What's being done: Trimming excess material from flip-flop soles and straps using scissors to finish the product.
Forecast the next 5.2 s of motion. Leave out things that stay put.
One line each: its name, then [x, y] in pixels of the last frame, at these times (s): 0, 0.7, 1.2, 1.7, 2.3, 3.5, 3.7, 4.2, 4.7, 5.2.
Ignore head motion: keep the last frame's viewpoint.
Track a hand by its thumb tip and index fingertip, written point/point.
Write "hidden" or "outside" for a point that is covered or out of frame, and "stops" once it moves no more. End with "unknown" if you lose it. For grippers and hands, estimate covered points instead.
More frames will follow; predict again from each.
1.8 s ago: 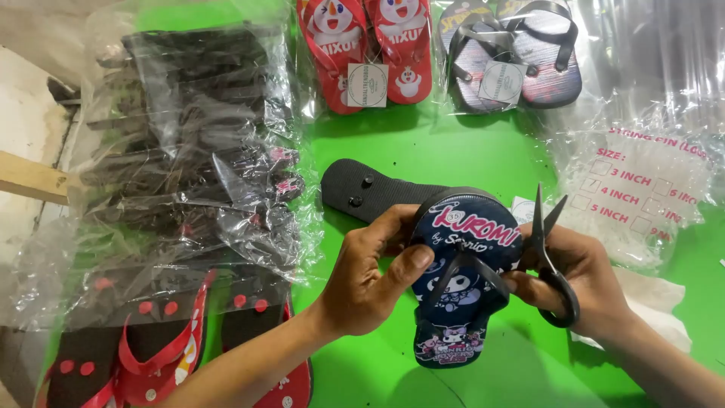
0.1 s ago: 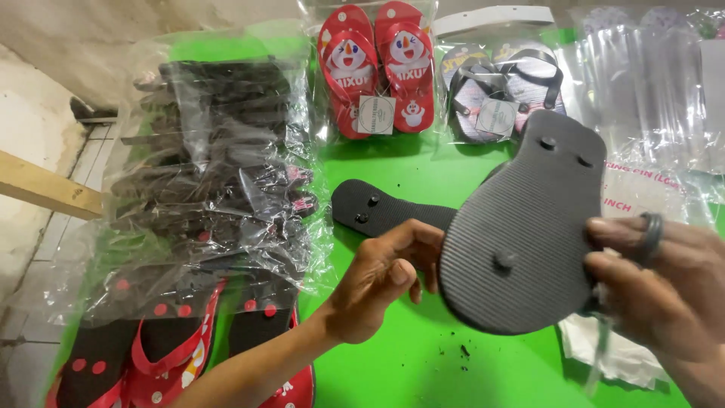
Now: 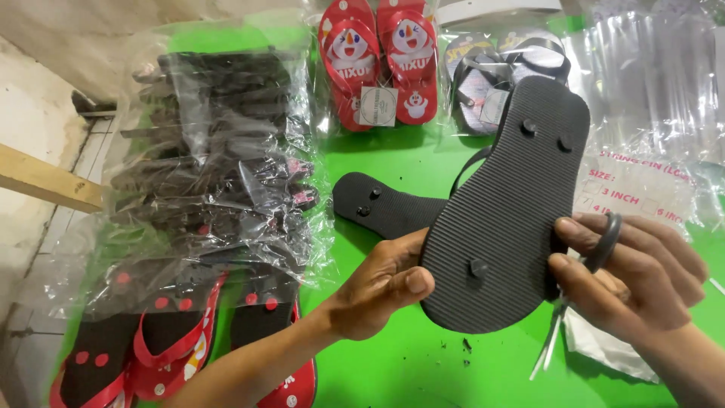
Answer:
black Kuromi flip-flop: [512, 204] [488, 178] [498, 175] [476, 173] [472, 170] [485, 161] [487, 162] [495, 159] [487, 158] [477, 157]
black-handled scissors: [572, 289] [515, 274] [545, 298] [531, 280] [534, 280] [489, 291] [486, 289] [486, 291] stops
left hand: [423, 271]/[466, 262] [439, 264]/[450, 245] [452, 279]/[455, 261] [455, 283]/[423, 287] [454, 279]/[446, 272] [431, 251]/[429, 249] [429, 251]/[432, 244] [427, 251]/[422, 253] [428, 251]/[432, 227] [427, 250]/[430, 234]
right hand: [566, 247]/[564, 246] [505, 241]/[503, 236] [540, 260]/[543, 257] [525, 234]/[527, 233] [525, 244]/[532, 232] [475, 330]/[477, 273] [468, 314]/[477, 271] [465, 306]/[483, 275] [460, 304]/[482, 279] [459, 301]/[483, 278]

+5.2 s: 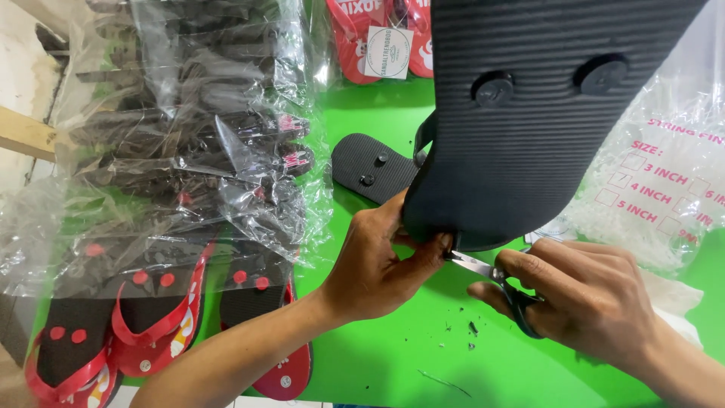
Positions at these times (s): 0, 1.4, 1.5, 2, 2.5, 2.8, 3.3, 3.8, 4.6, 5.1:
black Kuromi flip-flop: [521, 122] [484, 118] [479, 123] [472, 153] [474, 150] [479, 196] [487, 250] [469, 284] [450, 280] [443, 280]
black-handled scissors: [502, 280] [540, 267] [547, 268] [537, 241] [579, 248] [550, 236] [645, 186] [592, 205] [568, 210] [549, 208]
left hand: [448, 237]/[451, 215] [451, 234]/[438, 218] [458, 239]/[444, 190] [470, 253]/[446, 163] [470, 265]/[448, 176] [425, 241]/[430, 197] [437, 237]/[427, 179] [443, 226]/[448, 229] [439, 228]/[411, 239] [436, 220]/[424, 235]
right hand: [475, 290]/[506, 267] [493, 284]/[524, 244] [492, 272]/[523, 233] [482, 240]/[511, 212] [506, 250]/[538, 209] [546, 236]/[519, 197] [550, 239]/[561, 179] [515, 241]/[526, 196] [502, 245]/[512, 200] [494, 247]/[499, 203]

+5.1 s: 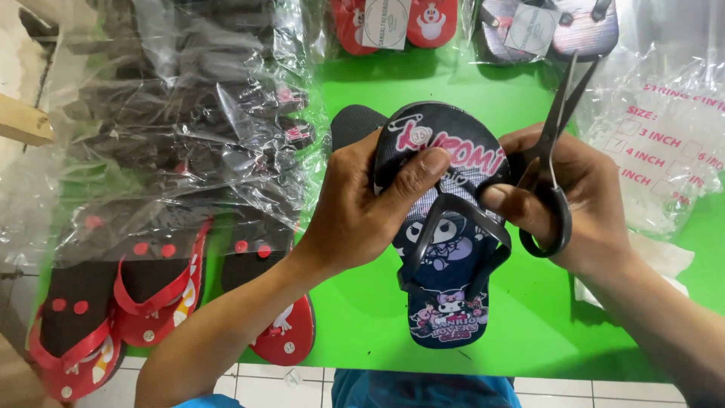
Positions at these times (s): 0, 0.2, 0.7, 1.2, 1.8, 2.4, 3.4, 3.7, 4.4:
black Kuromi flip-flop: [444, 224] [440, 221] [461, 211] [643, 123] [565, 130] [443, 128] stops
black Kuromi flip-flop: [356, 125] [356, 125] [356, 125] [356, 125] [426, 84] [425, 189] [429, 233] [431, 237] [432, 239]
black-handled scissors: [546, 159] [543, 154] [558, 140] [614, 109] [678, 73] [539, 84] [506, 209] stops
left hand: [437, 162]/[424, 184] [424, 154]/[441, 161] [406, 142]/[409, 174] [458, 239]/[483, 137] [519, 147]/outside [482, 221]/[416, 137] [453, 196]/[422, 196] [453, 195]/[425, 200] [452, 194]/[425, 202]
right hand: [493, 199]/[497, 159] [485, 192]/[496, 156] [511, 163]/[505, 131] outside [617, 71]/[627, 54] [496, 97]/[508, 61] [495, 217]/[507, 192] [496, 220]/[508, 199] [527, 205]/[510, 199]

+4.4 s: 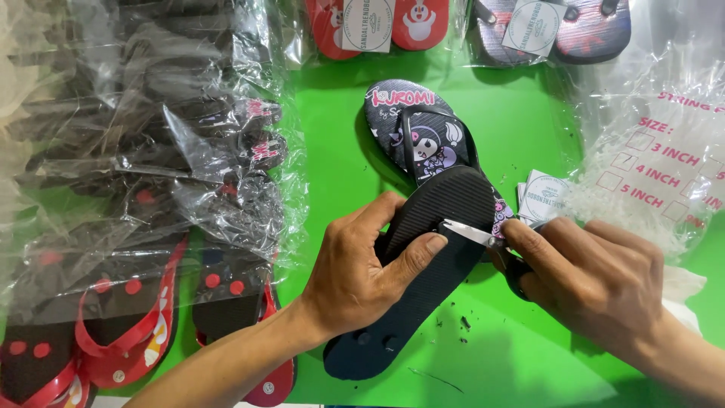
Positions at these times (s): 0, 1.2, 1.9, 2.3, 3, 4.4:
black-handled scissors: [501, 246] [501, 249] [511, 265] [513, 270] [508, 272] [506, 264]
left hand: [439, 239]/[410, 242] [445, 244]/[407, 247] [447, 256]/[423, 254] [450, 259]/[432, 252] [448, 256]/[428, 252] [450, 255]/[422, 252]
right hand: [525, 238]/[506, 231] [499, 253]/[507, 245] [494, 290]/[502, 251] [495, 302]/[506, 260] [489, 305]/[495, 268] [486, 303]/[498, 257]

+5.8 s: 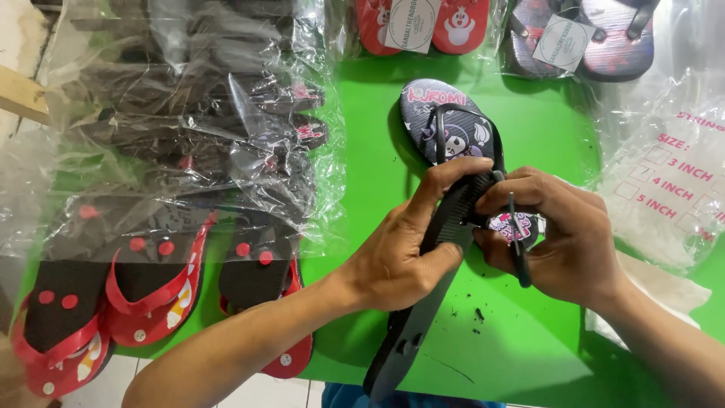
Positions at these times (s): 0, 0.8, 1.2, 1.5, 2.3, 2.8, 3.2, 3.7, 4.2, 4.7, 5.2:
black Kuromi flip-flop: [431, 283] [441, 286] [464, 287] [463, 279] [457, 286] [458, 291] [457, 292] [444, 271] stops
black-handled scissors: [515, 232] [508, 221] [516, 220] [524, 218] [511, 229] [500, 228] [498, 227] [520, 242] [512, 243] stops
left hand: [452, 247]/[483, 168] [438, 209]/[448, 174] [459, 224]/[458, 198] [460, 214]/[459, 215] [454, 215]/[450, 220] [448, 210]/[439, 216] [447, 210]/[436, 219] [465, 221]/[474, 217] [467, 219]/[476, 215] [471, 217]/[475, 218] [470, 219]/[473, 221]
right hand: [475, 233]/[488, 208] [466, 226]/[483, 192] [469, 224]/[490, 197] [476, 226]/[495, 203] [535, 214]/[517, 204] [505, 217]/[509, 205] [506, 218]/[509, 217] [502, 261]/[519, 233] [489, 256]/[524, 241] [502, 247]/[525, 239] [496, 239]/[531, 244]

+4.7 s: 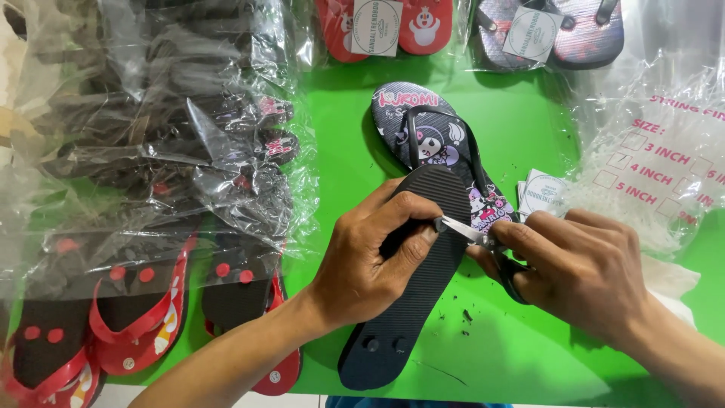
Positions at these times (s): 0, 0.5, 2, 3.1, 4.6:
black-handled scissors: [489, 244] [486, 244] [487, 243] [488, 236] [504, 224]
left hand: [433, 225]/[437, 226] [432, 227]/[437, 228] [432, 227]/[440, 225] [423, 219]/[429, 218] [429, 220]/[454, 190]
right hand: [476, 249]/[498, 240] [468, 241]/[504, 244] [474, 250]/[499, 248] [512, 222]/[500, 219] [467, 241]/[485, 198]

